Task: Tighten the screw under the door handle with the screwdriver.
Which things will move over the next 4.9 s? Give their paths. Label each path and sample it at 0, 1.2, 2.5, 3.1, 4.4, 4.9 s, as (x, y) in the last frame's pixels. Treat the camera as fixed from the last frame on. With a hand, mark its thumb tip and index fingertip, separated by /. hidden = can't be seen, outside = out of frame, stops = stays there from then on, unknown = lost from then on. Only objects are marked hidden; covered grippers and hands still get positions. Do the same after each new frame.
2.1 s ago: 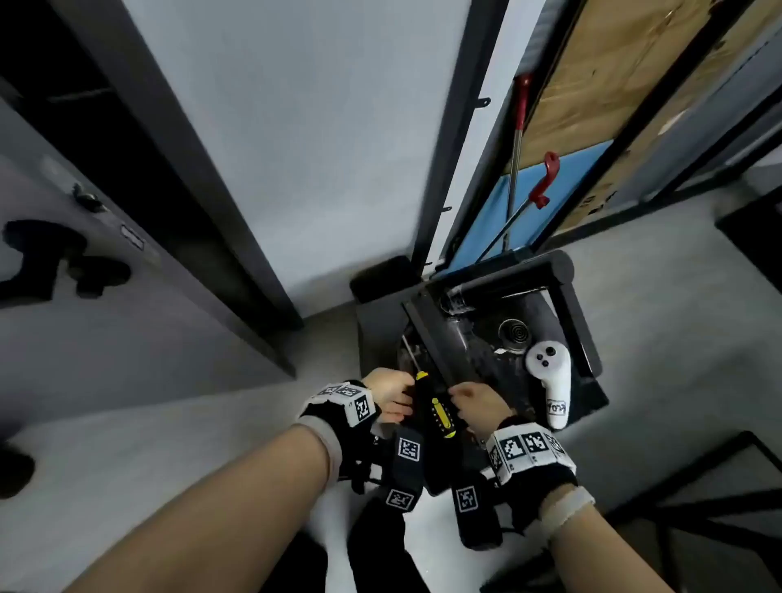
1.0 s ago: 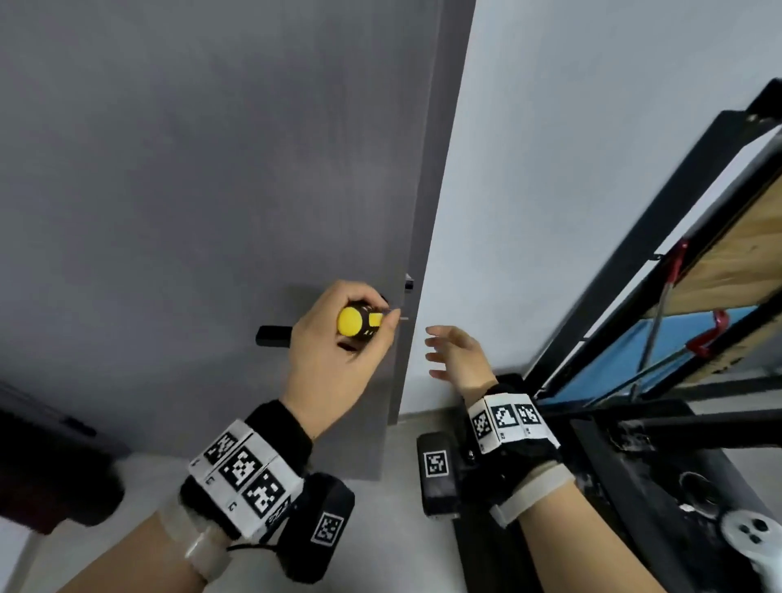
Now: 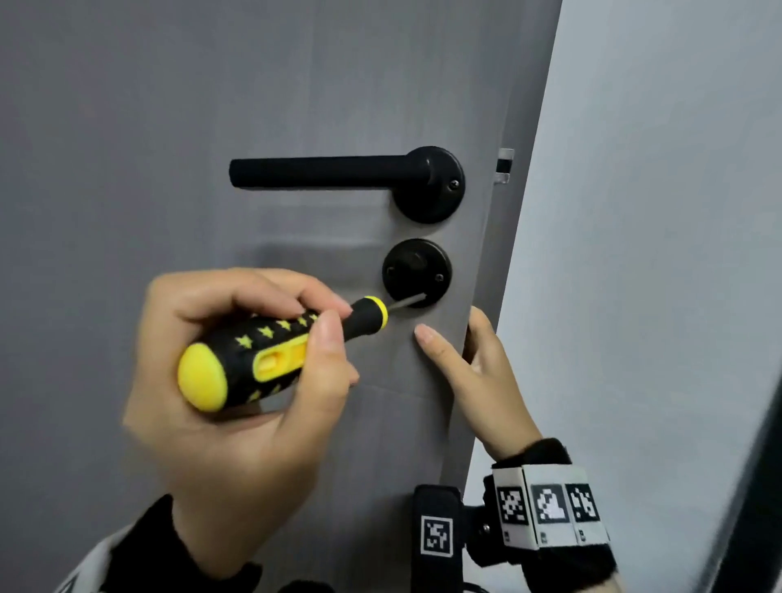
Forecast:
yellow and black screwdriver: (312, 342) (332, 305) (360, 310) (389, 230) (386, 269) (377, 270)
left hand: (366, 307)/(369, 327) (353, 262)/(306, 261) (405, 319)/(435, 316) (446, 161)/(394, 181) (441, 219)/(424, 209) (533, 145)/(467, 273)

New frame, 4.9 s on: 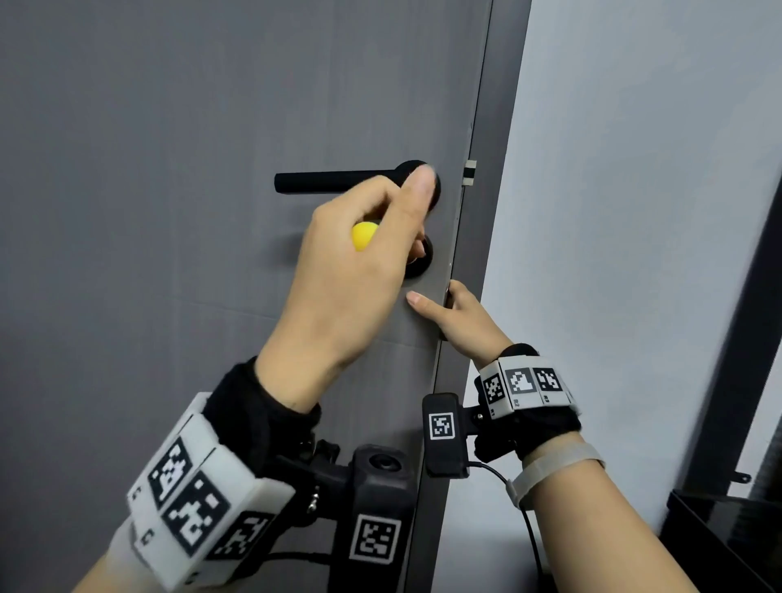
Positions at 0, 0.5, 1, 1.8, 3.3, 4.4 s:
yellow and black screwdriver: (376, 238) (381, 242) (383, 267) (388, 253) stops
left hand: (447, 177)/(424, 240) (454, 197)/(425, 262) (408, 281)/(409, 273) (390, 192)/(390, 215) (416, 255)/(414, 238) (410, 254)/(411, 232)

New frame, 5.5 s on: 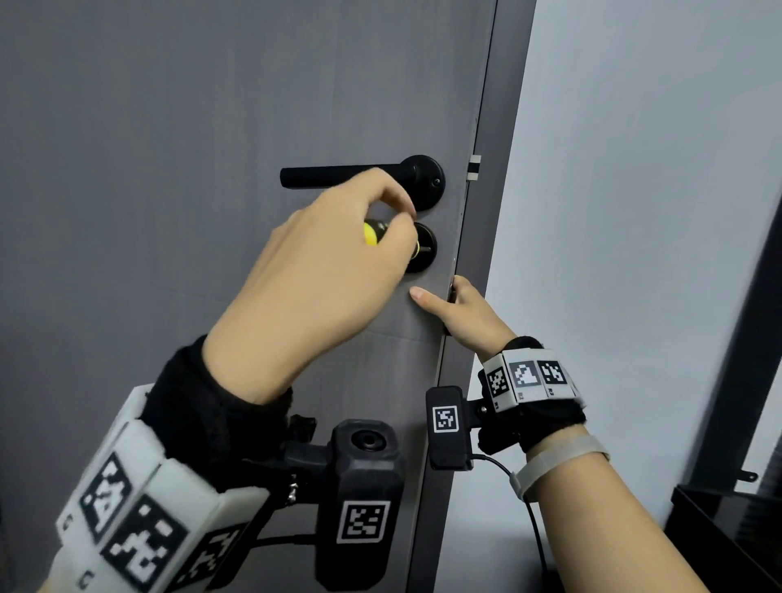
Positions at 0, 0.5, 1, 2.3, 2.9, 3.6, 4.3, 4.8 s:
yellow and black screwdriver: (386, 236) (382, 236) (397, 243) (386, 237) (390, 253) (362, 236) (386, 253) (375, 239)
left hand: (413, 206)/(426, 224) (410, 204)/(404, 224) (428, 164)/(413, 243) (443, 226)/(414, 242) (418, 256)/(410, 267) (393, 222)/(382, 237) (408, 246)/(400, 257) (387, 169)/(354, 221)

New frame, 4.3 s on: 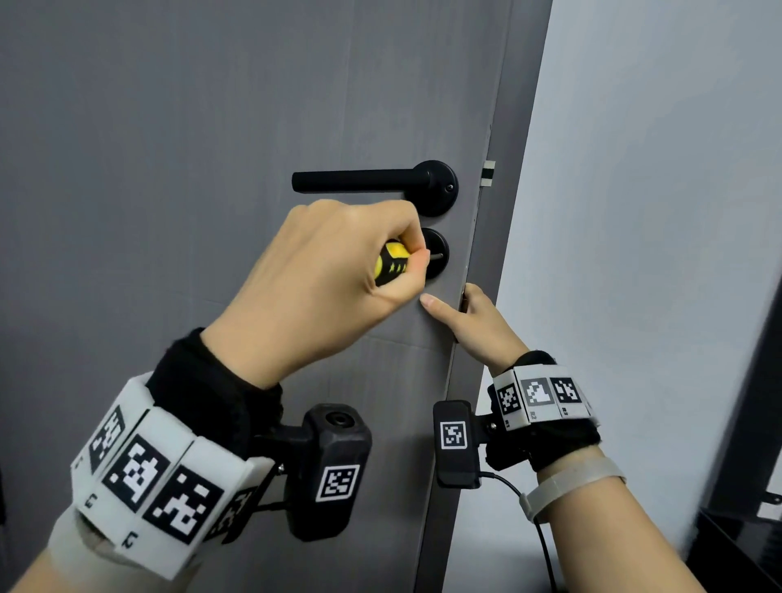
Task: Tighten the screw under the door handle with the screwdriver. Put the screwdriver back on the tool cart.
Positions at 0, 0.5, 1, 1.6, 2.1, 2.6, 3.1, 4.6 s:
yellow and black screwdriver: (398, 259) (387, 244) (381, 244) (368, 255) (397, 269) (343, 284) (443, 296) outside
left hand: (421, 253)/(412, 263) (401, 172)/(365, 226) (386, 213)/(376, 246) (359, 221)/(366, 250) (425, 256)/(416, 264) (299, 260)/(335, 281) (399, 290)/(434, 287) outside
right hand: (421, 293)/(436, 288) (421, 292)/(434, 288) (422, 293)/(435, 290) (422, 293)/(434, 290) (422, 298)/(443, 301) (414, 301)/(438, 311) (431, 325)/(441, 320) outside

